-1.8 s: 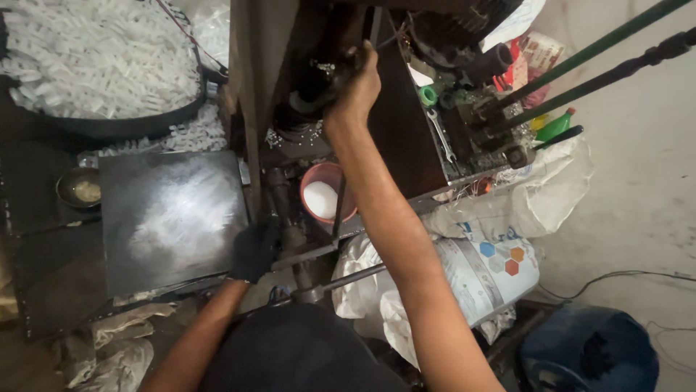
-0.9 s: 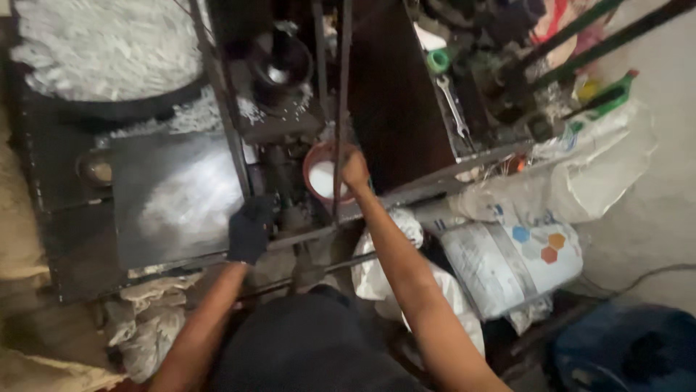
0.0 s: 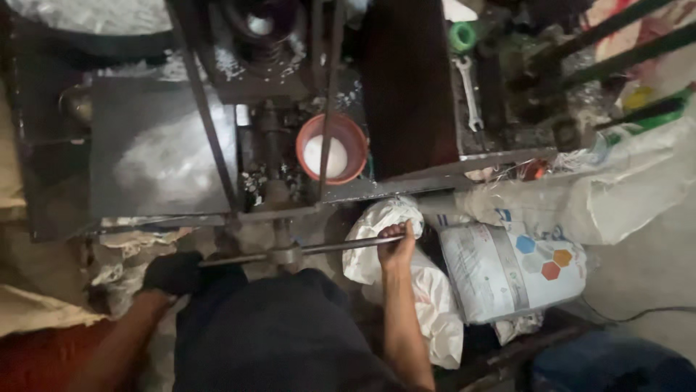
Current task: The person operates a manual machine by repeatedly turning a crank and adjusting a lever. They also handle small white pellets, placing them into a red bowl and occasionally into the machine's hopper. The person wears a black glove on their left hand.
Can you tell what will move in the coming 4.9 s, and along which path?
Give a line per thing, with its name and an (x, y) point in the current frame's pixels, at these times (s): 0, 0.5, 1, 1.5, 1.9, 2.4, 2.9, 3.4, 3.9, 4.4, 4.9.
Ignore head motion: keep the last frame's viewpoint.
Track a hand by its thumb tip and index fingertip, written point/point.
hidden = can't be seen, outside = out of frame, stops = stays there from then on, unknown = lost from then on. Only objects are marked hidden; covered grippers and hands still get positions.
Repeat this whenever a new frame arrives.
metal T-bar crank handle: (285, 256) (291, 246) (265, 259) (273, 238) (266, 235) stops
steel mold block with pins: hidden hidden hidden hidden hidden hidden (111, 125) (114, 131) (113, 132) (113, 132) (168, 104)
steel mold end plate: hidden hidden hidden hidden hidden hidden (132, 143) (140, 151) (149, 163) (190, 109) hidden
left hand: (204, 272)/(199, 265) (212, 259)/(209, 256) (221, 235)/(229, 238) (139, 169)/(151, 173) (215, 119)/(213, 106) (222, 104)/(217, 84) (127, 149)/(95, 125) (91, 191)/(95, 185) (146, 187)/(140, 162) (196, 117)/(196, 98) (187, 104)/(190, 96)
right hand: (412, 219)/(404, 227) (426, 206)/(411, 219) (135, 277)/(135, 275) (152, 221)/(160, 226) (276, 110)/(280, 106) (274, 112)/(269, 114) (202, 155)/(201, 148) (119, 166)/(157, 122) (136, 185)/(160, 145) (242, 157)/(248, 151) (242, 152)/(249, 150)

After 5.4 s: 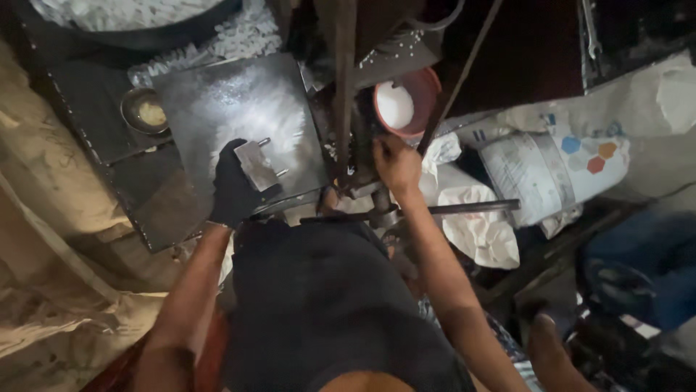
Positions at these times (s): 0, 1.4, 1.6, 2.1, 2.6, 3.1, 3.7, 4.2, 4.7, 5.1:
steel mold block with pins: (257, 166) (284, 153) (259, 150) (248, 149) (242, 154) stops
white molded plastic piece: hidden hidden hidden hidden (262, 166) (258, 111) hidden hidden hidden hidden
left hand: (276, 185)/(245, 143) (283, 176)/(284, 127) (259, 171)/(244, 118) (226, 128)/(228, 125) (225, 139)/(222, 132) (233, 185)/(207, 163) (261, 175)/(226, 155) (256, 183)/(241, 181) (318, 104)/(307, 88) (307, 132)/(295, 122)
right hand: (376, 141)/(380, 139) (379, 149)/(381, 142) (358, 166)/(358, 158) (260, 159)/(259, 165) (279, 173)/(276, 178) (271, 120)/(268, 124) (256, 147)/(234, 131) (272, 181)/(261, 167) (380, 148)/(384, 147) (373, 159)/(375, 158)

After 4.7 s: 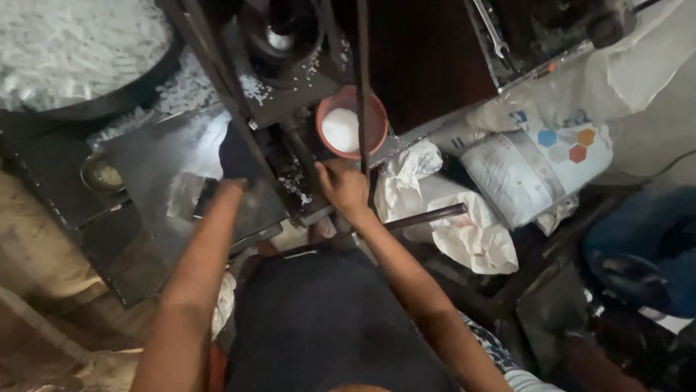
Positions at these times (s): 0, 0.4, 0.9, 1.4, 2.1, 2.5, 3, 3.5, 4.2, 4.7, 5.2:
metal T-bar crank handle: (353, 236) (353, 236) (353, 236) (353, 236) (353, 236) (353, 236) (353, 236) (353, 236) (342, 240) (344, 236) (338, 237)
steel mold block with pins: (191, 197) (191, 197) (185, 198) (197, 197) (196, 195) (224, 128) (230, 106) (255, 115) (263, 127) stops
steel mold end plate: hidden (248, 160) (230, 202) (217, 202) (214, 200) (237, 133) hidden hidden hidden hidden hidden
left hand: (259, 134)/(247, 120) (253, 161)/(241, 153) (194, 239)/(175, 220) (193, 187)/(184, 195) (219, 209)/(180, 193) (242, 143)/(209, 122) (251, 115)/(240, 103) (253, 121)/(256, 116) (249, 234)/(247, 220) (283, 269)/(289, 261) (280, 264)/(278, 249)
right hand: (318, 164)/(323, 163) (311, 177)/(314, 175) (227, 211)/(246, 179) (221, 210)/(226, 190) (319, 165)/(322, 160) (316, 162)/(319, 158) (320, 156)/(325, 155) (322, 153)/(326, 153) (349, 217)/(338, 210) (468, 178)/(451, 174) (434, 155)/(435, 174)

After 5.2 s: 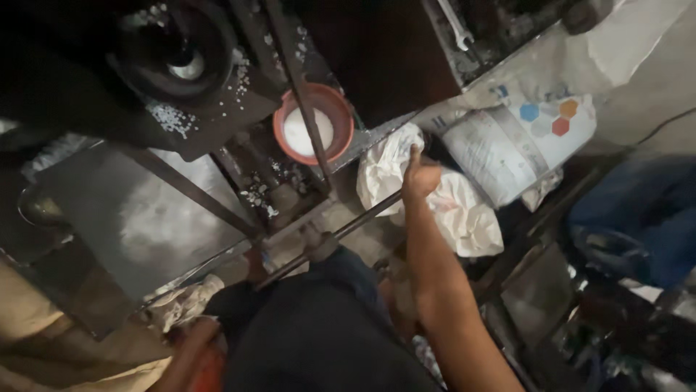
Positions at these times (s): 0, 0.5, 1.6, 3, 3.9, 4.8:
left hand: (264, 281)/(261, 264) (271, 202)/(277, 197) (262, 199)/(274, 202) (256, 197)/(271, 206) (257, 196)/(263, 193) (271, 289)/(260, 289)
right hand: (413, 147)/(416, 166) (481, 114)/(480, 107) outside outside outside (482, 106)/(477, 104)

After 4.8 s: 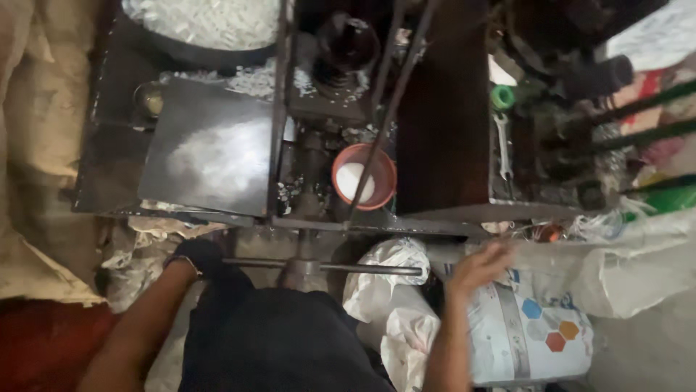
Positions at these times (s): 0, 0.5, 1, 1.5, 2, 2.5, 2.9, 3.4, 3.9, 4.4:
metal T-bar crank handle: (302, 267) (311, 257) (305, 275) (302, 253) (303, 246) stops
steel mold block with pins: (290, 130) (290, 130) (290, 130) (290, 130) (271, 125) (250, 119) (231, 115) (207, 127) (207, 129) (201, 126)
steel mold end plate: hidden hidden hidden hidden hidden hidden (237, 129) (215, 141) (215, 143) (208, 139)
left hand: (221, 262)/(213, 256) (226, 253)/(220, 249) (252, 254)/(248, 255) (189, 156)/(198, 155) (291, 124)/(290, 115) (290, 124)/(286, 107) (234, 134)/(213, 104) (200, 148)/(187, 116) (199, 151)/(186, 116) (203, 142)/(184, 112)
right hand: (500, 243)/(498, 243) (444, 248)/(430, 255) (256, 272)/(254, 272) (179, 217)/(184, 217) (348, 126)/(345, 124) (335, 131)/(328, 132) (333, 133)/(332, 128) (327, 124)/(326, 127) (324, 125)/(326, 130) (343, 137)/(341, 142)

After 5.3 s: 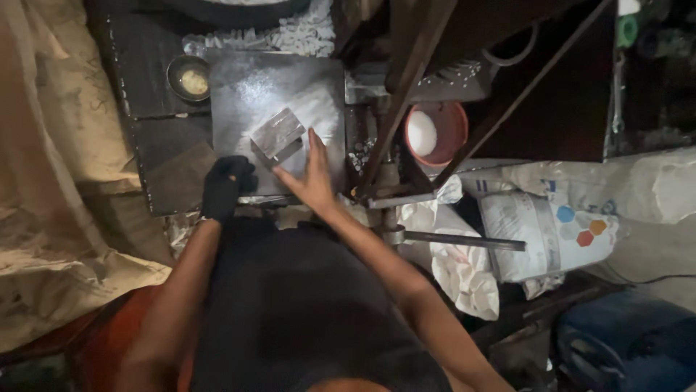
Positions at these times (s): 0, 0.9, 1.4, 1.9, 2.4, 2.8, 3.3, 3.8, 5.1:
steel mold block with pins: (277, 134) (277, 134) (277, 134) (287, 120) (295, 144) (310, 145) (328, 145) (287, 137) (265, 133)
steel mold end plate: (288, 149) (328, 126) hidden hidden hidden hidden hidden hidden hidden
left hand: (242, 167)/(245, 164) (327, 140)/(319, 125) (365, 104)/(361, 92) (297, 137)/(285, 93) (291, 144)/(296, 121) (318, 141)/(324, 117) (333, 158)/(336, 121) (282, 156)/(282, 101) (234, 139)/(229, 123)
right hand: (278, 168)/(313, 129) (376, 179)/(379, 170) (412, 168)/(416, 163) (409, 159)/(412, 155) (411, 156)/(415, 153) (413, 162)/(418, 156) (413, 163)/(418, 158) (393, 170)/(396, 161) (317, 151)/(311, 153)

